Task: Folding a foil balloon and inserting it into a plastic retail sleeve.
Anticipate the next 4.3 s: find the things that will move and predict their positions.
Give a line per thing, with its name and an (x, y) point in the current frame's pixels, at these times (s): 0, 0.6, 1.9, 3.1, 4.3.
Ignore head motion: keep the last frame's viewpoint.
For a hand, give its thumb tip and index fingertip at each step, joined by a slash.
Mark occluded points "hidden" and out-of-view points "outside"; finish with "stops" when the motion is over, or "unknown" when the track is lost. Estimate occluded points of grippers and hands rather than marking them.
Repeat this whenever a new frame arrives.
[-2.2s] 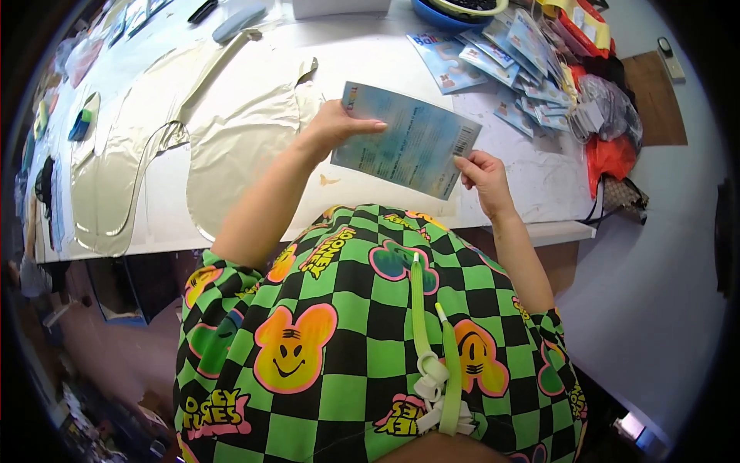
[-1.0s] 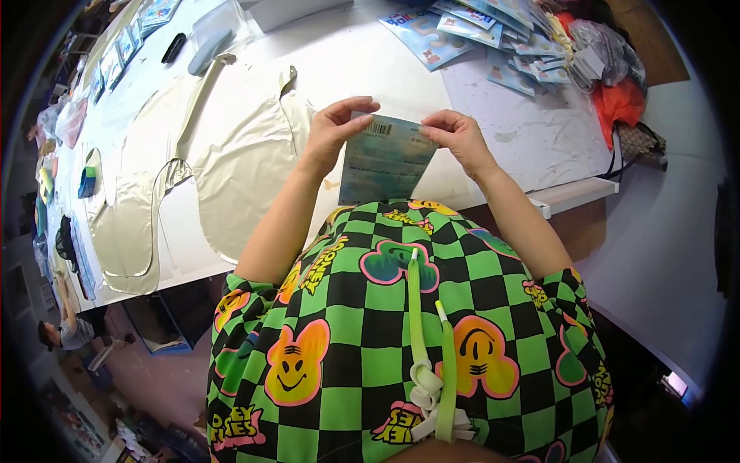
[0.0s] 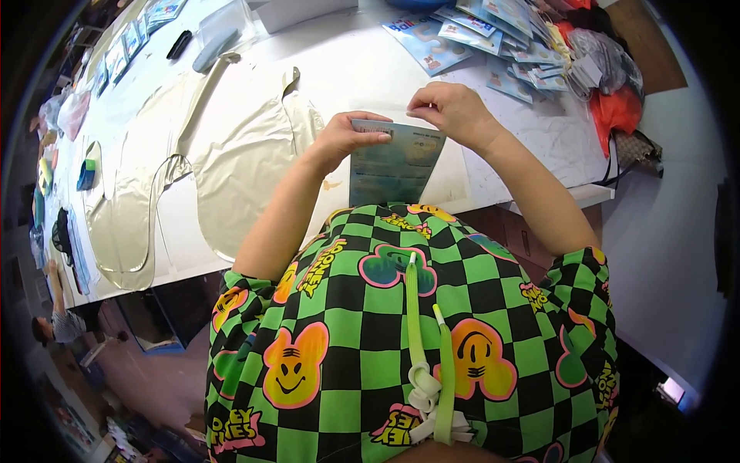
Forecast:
blue number 5 foil balloon packet: (393, 163) (388, 169) (391, 123) (394, 147) (396, 166)
left hand: (387, 138)/(388, 125) (379, 118)/(388, 126) (374, 106)/(379, 96) (373, 132)/(376, 132) (365, 156)/(361, 153)
right hand: (413, 114)/(414, 108) (403, 139)/(402, 129) (408, 130)/(399, 98) (429, 130)/(424, 135) (402, 147)/(405, 133)

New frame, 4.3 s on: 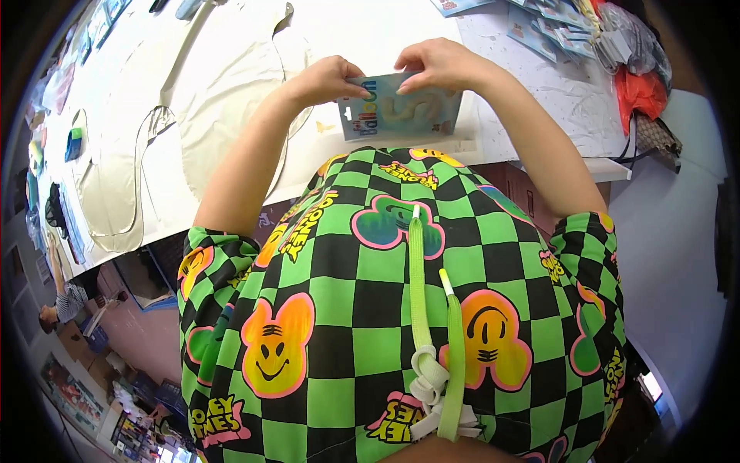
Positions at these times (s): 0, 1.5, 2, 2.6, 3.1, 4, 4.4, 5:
blue number 5 foil balloon packet: (399, 108) (372, 66) (384, 93) (389, 103) (400, 67) (392, 120) stops
left hand: (364, 95)/(360, 92) (343, 70)/(341, 71) (357, 65)/(357, 59) (353, 56)/(360, 57) (431, 109)/(448, 90) (421, 70)/(426, 67) (418, 75)/(425, 70) (424, 73)/(430, 71)
right hand: (406, 87)/(411, 73) (459, 42)/(458, 36) (406, 95)/(403, 93) (419, 71)/(416, 76) (499, 61)/(444, 64) (456, 72)/(455, 70) (432, 66)/(433, 67) (438, 68)/(436, 69)

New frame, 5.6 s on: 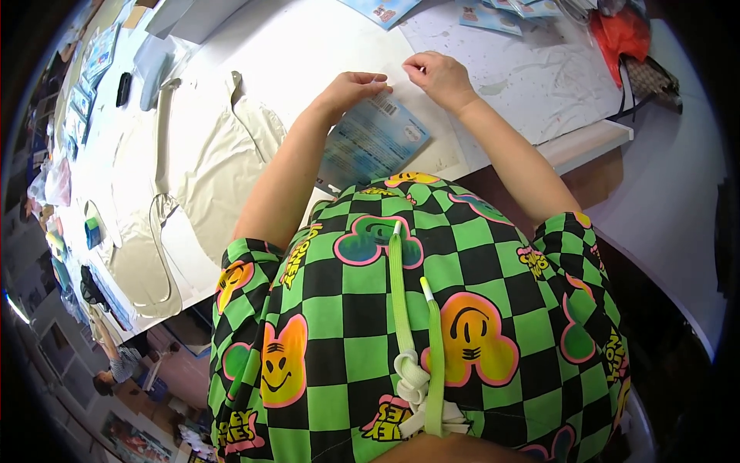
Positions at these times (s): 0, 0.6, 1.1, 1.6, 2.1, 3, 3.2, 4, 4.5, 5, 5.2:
blue number 5 foil balloon packet: (371, 142) (376, 139) (370, 135) (361, 138) (362, 126) (360, 89) (369, 103) (371, 108) (368, 113) (385, 106) (417, 82)
thin clear adhesive backing strip: hidden hidden (462, 83) (560, 53) hidden hidden hidden hidden hidden hidden hidden
left hand: (384, 87)/(389, 79) (395, 86)/(399, 77) (379, 98)/(377, 91) (365, 96)/(367, 88) (347, 86)/(349, 75) (347, 79)/(347, 64) (331, 82)/(343, 72) (365, 128)/(345, 97) (351, 134)/(335, 107) (330, 113)/(316, 101) (326, 115)/(313, 103)
right hand: (408, 69)/(408, 69) (406, 70)/(408, 71) (473, 52)/(473, 54) (563, 55)/(566, 48) (401, 108)/(392, 100) (389, 84)/(369, 51) (404, 48)/(401, 39) (363, 104)/(350, 78) (391, 81)/(400, 52) (380, 76)/(384, 72) (389, 68)/(397, 53)

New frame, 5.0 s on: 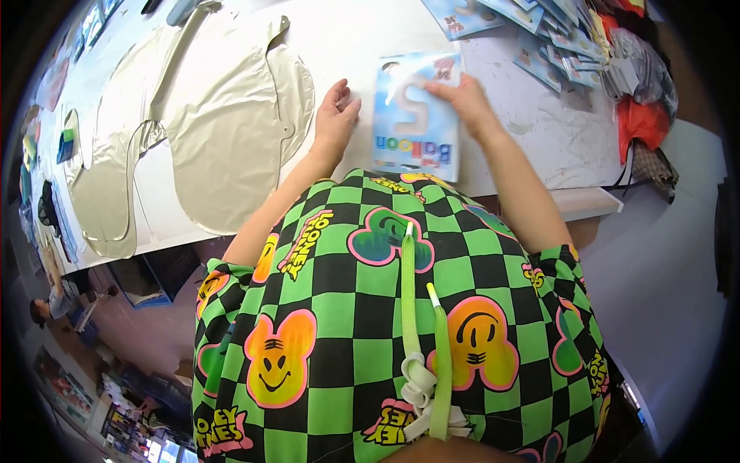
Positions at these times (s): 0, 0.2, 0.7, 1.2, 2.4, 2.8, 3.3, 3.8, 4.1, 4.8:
blue number 5 foil balloon packet: (417, 113) (456, 103) (404, 107) (395, 120) (393, 72) (391, 64) (393, 63) (399, 60) (398, 61) (396, 53)
left hand: (358, 100)/(345, 83) (353, 100)/(341, 83) (384, 95)/(383, 84) (367, 66)/(367, 69) (354, 122)/(363, 116) (350, 108)/(354, 101) (351, 110)/(352, 103) (354, 98)/(351, 94) (356, 96)/(354, 92) (360, 91)/(355, 84)
right hand: (425, 84)/(427, 80) (437, 80)/(447, 68) (435, 75)/(429, 73) (434, 74)/(424, 75) (433, 126)/(431, 118) (427, 119)/(425, 104) (427, 114)/(427, 107) (426, 110)/(429, 106) (428, 105)/(432, 103) (429, 92)/(440, 93)

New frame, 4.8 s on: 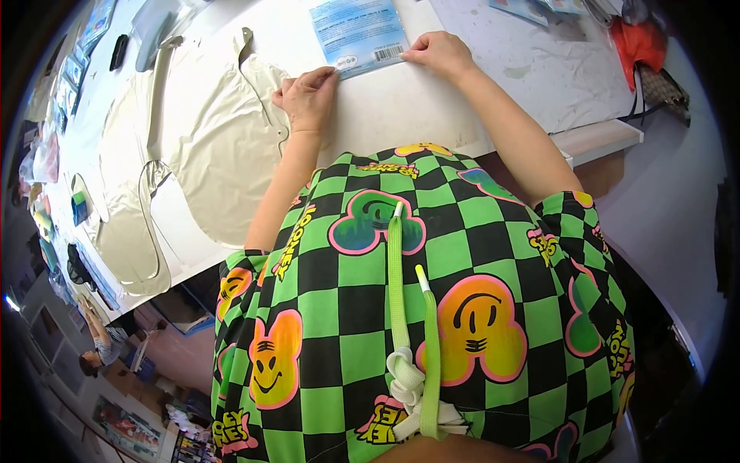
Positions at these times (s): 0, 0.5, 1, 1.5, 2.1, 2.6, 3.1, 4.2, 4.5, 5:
blue number 5 foil balloon packet: (358, 30) (353, 29) (344, 25) (339, 18) (337, 18) (377, 109) (359, 70) (352, 82) (353, 82) (373, 63)
left hand: (335, 76)/(329, 71) (326, 76)/(324, 58) (339, 90)/(341, 66) (327, 80)/(337, 56) (285, 49)/(287, 31) (331, 82)/(333, 75) (291, 53)/(296, 50) (330, 65)/(316, 43) (299, 54)/(287, 39) (319, 67)/(324, 66)
right hand: (404, 57)/(417, 56) (407, 50)/(420, 52) (401, 59)/(386, 42) (392, 46)/(364, 30) (393, 14)/(378, 4) (354, 76)/(364, 67) (389, 21)/(396, 30) (332, 62)/(326, 30) (342, 64)/(340, 24) (424, 56)/(436, 37)

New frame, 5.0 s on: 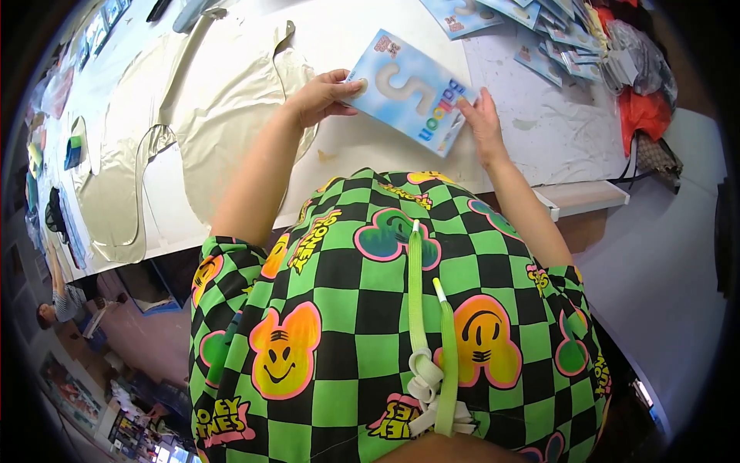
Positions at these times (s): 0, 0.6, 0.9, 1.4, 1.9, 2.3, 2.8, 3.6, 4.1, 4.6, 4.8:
blue number 5 foil balloon packet: (410, 93) (452, 75) (434, 71) (461, 75) (411, 78) (377, 103) (379, 98) (386, 93) (373, 62) outside outside
left hand: (365, 83)/(366, 83) (339, 84)/(348, 85) (338, 80)/(372, 86) (349, 87)/(357, 87) (369, 83)/(372, 73) (336, 83)/(333, 79) (353, 74)/(346, 51) (352, 50)/(356, 41) (326, 55)/(328, 47) (363, 69)/(360, 54) (324, 106)/(319, 92)
right hand: (460, 99)/(472, 84) (458, 55)/(460, 48) (474, 59)/(466, 55) (464, 58)/(470, 54) (460, 85)/(455, 78) (430, 77)/(429, 56) (362, 71)/(365, 39) (406, 49)/(406, 46) (427, 83)/(419, 81) (470, 11)/(466, 4) outside

